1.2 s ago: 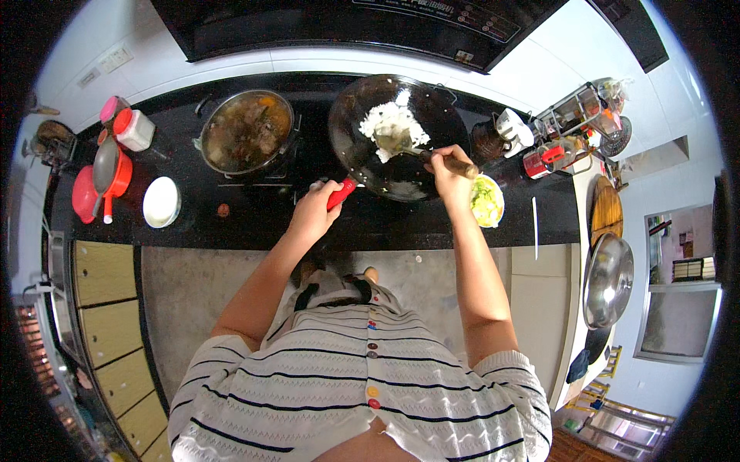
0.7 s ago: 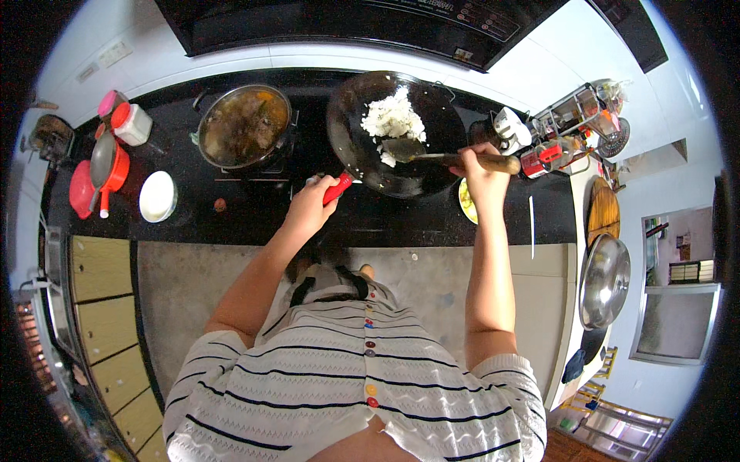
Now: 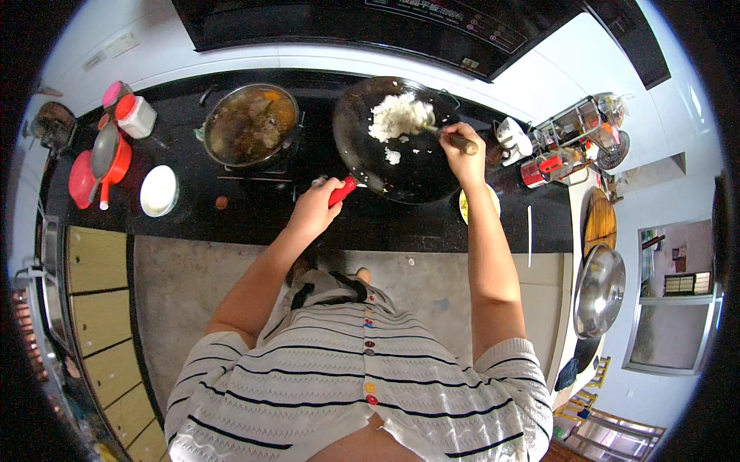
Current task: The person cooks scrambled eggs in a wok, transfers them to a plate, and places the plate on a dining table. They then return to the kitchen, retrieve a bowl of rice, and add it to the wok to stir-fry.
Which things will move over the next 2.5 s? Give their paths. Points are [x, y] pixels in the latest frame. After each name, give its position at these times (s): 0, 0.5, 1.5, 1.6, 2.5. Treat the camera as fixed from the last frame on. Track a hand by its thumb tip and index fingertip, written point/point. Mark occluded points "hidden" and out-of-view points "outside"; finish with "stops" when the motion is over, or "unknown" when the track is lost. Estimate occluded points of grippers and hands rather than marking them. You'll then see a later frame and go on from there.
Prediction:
metal spatula with wooden handle: [441, 133] [428, 152] [440, 165] [449, 164] [446, 156]
clump of white rice: [400, 118] [377, 131] [389, 128] stops
right hand: [441, 137]/[447, 132] [442, 152]/[441, 153] [451, 161]/[452, 165] [464, 155]/[464, 159] [461, 137]/[463, 140]

